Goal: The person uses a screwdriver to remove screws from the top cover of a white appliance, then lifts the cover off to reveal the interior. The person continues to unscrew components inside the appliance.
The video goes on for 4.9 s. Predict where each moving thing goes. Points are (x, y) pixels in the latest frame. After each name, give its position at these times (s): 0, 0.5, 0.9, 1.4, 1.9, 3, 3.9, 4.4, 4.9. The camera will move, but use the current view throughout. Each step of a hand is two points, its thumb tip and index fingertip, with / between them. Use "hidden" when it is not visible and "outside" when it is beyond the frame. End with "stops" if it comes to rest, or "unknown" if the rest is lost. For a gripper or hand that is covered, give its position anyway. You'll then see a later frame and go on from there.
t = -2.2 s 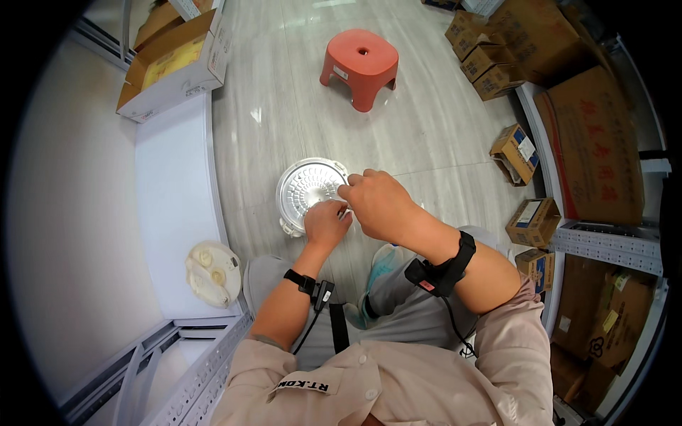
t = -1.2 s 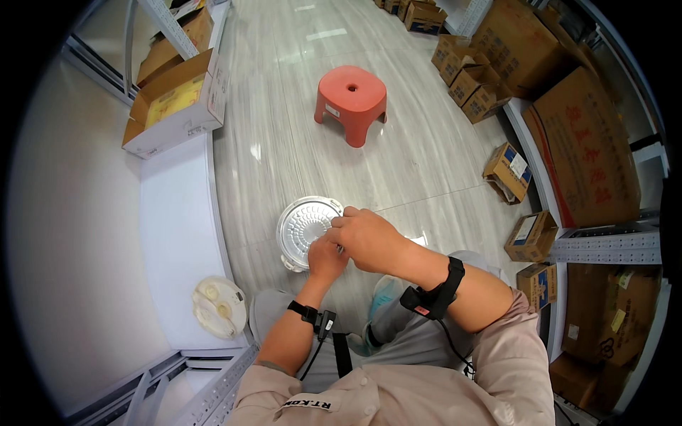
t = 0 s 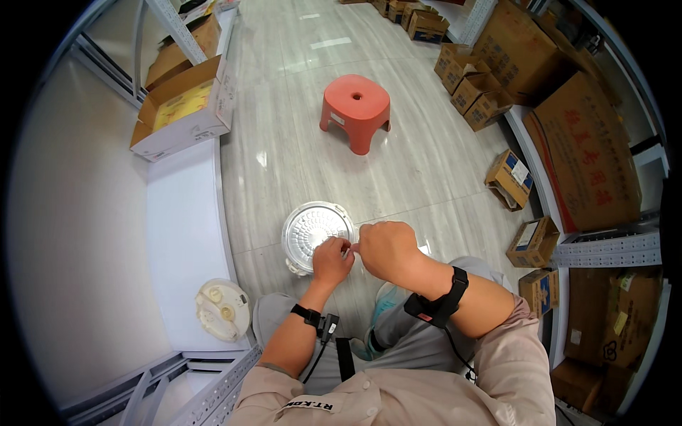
grey-handled screwdriver: (350, 249) (346, 252) (349, 249) (346, 249) (353, 228) (358, 209) (356, 213) (355, 216) (352, 221)
left hand: (350, 251)/(346, 248) (351, 250)/(347, 247) (352, 249)/(347, 247) (351, 249)/(347, 249) (348, 243)/(344, 241) (356, 247)/(343, 222) (355, 256)/(349, 228) stops
right hand: (365, 254)/(364, 240) (356, 251)/(361, 237) (365, 249)/(365, 239) (368, 247)/(364, 235) (359, 235)/(350, 218) (368, 213)/(366, 199) (362, 214)/(362, 201) (358, 217)/(363, 205) (343, 223)/(367, 222)

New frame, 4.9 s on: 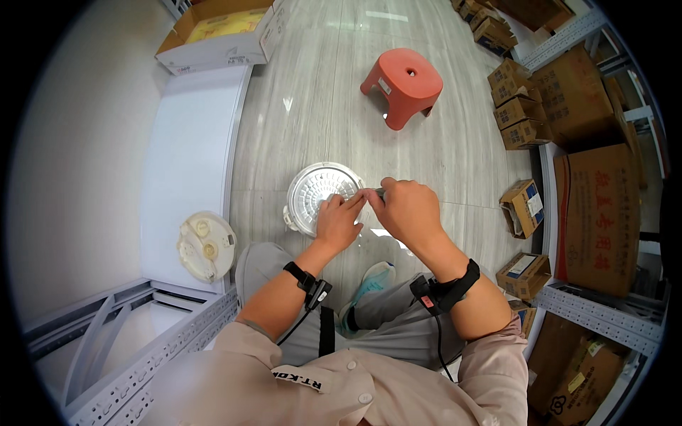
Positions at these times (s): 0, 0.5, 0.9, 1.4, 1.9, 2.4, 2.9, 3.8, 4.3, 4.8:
left hand: (358, 226)/(363, 199) (357, 226)/(362, 199) (358, 225)/(364, 199) (358, 225)/(365, 198) (357, 225)/(366, 200) (357, 226)/(365, 200) (357, 227)/(365, 201) (362, 216)/(363, 200) (360, 203)/(361, 194) (360, 199)/(358, 194)
right hand: (368, 192)/(391, 199) (362, 198)/(384, 205) (375, 186)/(398, 198) (385, 194)/(400, 194) (382, 195)/(391, 190) (375, 197)/(377, 189) (374, 199)/(378, 186) (385, 198)/(386, 187) (386, 205)/(390, 200) (379, 199)/(389, 192)

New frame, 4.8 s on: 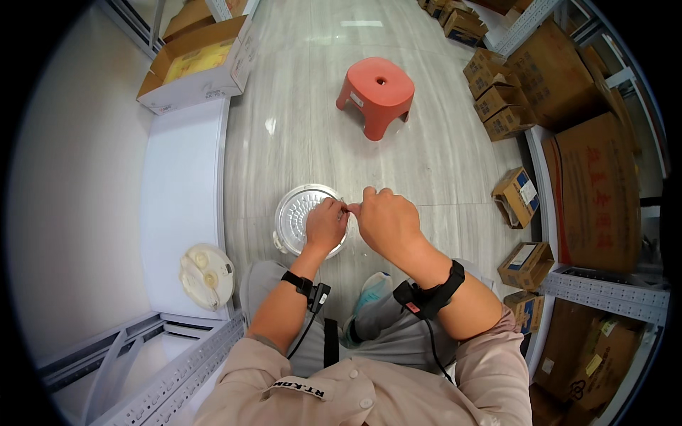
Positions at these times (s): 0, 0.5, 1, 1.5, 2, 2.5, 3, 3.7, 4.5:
grey-handled screwdriver: (348, 210) (354, 204) (352, 206) (351, 208) (350, 210) (351, 215) (350, 213) (354, 207) (352, 193)
left hand: (347, 215)/(344, 211) (346, 214)/(344, 208) (347, 213)/(345, 209) (347, 213)/(345, 209) (346, 214)/(345, 209) (345, 215)/(345, 210) (346, 218)/(343, 212) (346, 216)/(345, 210) (332, 213)/(331, 209)
right hand: (360, 215)/(369, 207) (362, 213)/(365, 207) (356, 218)/(348, 207) (345, 218)/(346, 205) (361, 217)/(349, 203) (354, 221)/(357, 208) (360, 211)/(359, 198) (368, 211)/(362, 198) (356, 195)/(357, 182)

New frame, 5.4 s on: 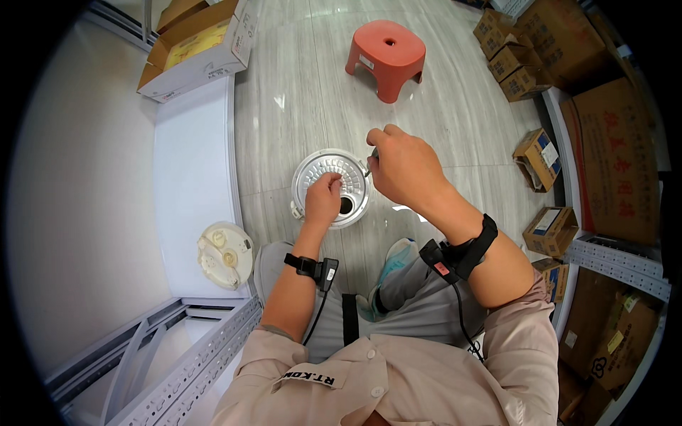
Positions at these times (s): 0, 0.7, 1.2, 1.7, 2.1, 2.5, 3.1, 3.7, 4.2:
grey-handled screwdriver: (373, 158) (374, 151) (359, 155) (353, 165) (356, 165) (345, 162) (269, 206) (268, 223) (270, 202)
round silver metal cover: (331, 189) (331, 188) (330, 189) (329, 189) (331, 189) (313, 182) (259, 212) (229, 247) (233, 245)
left hand: (338, 181)/(339, 178) (299, 181)/(293, 174) (298, 189)/(293, 185) (296, 187)/(291, 183) (297, 186)/(291, 183) (280, 189)/(273, 186) (239, 233)/(236, 232) (234, 271)/(233, 274) (234, 269)/(230, 273)
right hand: (381, 159)/(382, 152) (377, 160)/(374, 142) (368, 168)/(362, 154) (363, 179)/(356, 164) (365, 178)/(358, 162) (352, 175)/(346, 159) (270, 214)/(260, 200) (269, 229)/(257, 221) (270, 209)/(260, 199)

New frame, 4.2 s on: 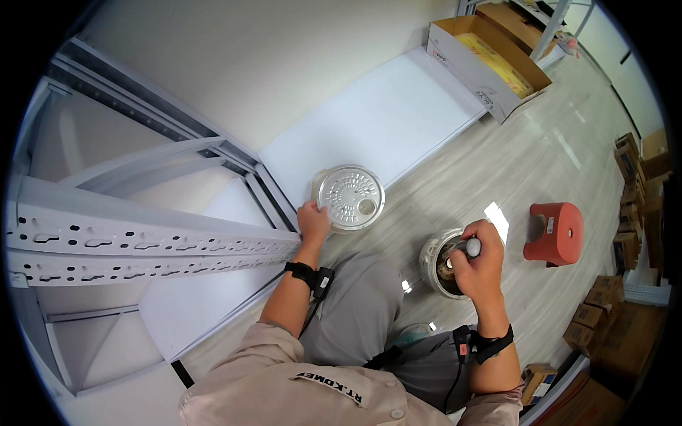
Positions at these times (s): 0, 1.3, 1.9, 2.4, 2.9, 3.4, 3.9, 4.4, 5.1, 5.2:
grey-handled screwdriver: (468, 247) (495, 251) (503, 266) (504, 272) (531, 358) (538, 386) (470, 364) (461, 349) stops
white rice cooker body: (449, 263) (449, 263) (454, 262) (471, 267) (479, 269) (489, 280) stops
left hand: (324, 207)/(315, 204) (418, 236)/(418, 221) (422, 278)/(433, 233) (453, 295)/(443, 261) (454, 312)/(452, 290) (464, 336)/(463, 325) (459, 339)/(455, 334) (468, 338)/(467, 338) (463, 336)/(463, 333) (464, 336)/(463, 334)
right hand: (460, 249)/(467, 238) (489, 253)/(498, 243) (498, 263)/(510, 258) (507, 271)/(522, 275) (543, 363)/(544, 367) (548, 399)/(544, 401) (473, 376)/(474, 376) (459, 367)/(460, 362) (455, 362)/(460, 355) (455, 362)/(460, 354)

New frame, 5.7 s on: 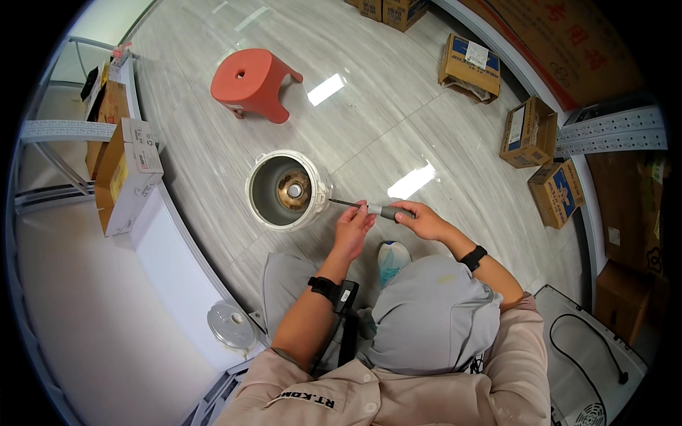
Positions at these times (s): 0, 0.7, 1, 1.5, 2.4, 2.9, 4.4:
right hand: (396, 215)/(389, 207) (393, 214)/(387, 212) (393, 213)/(387, 208) (390, 219)/(388, 202) (383, 219)/(384, 204) (383, 221)/(392, 209) (382, 207)/(384, 211)

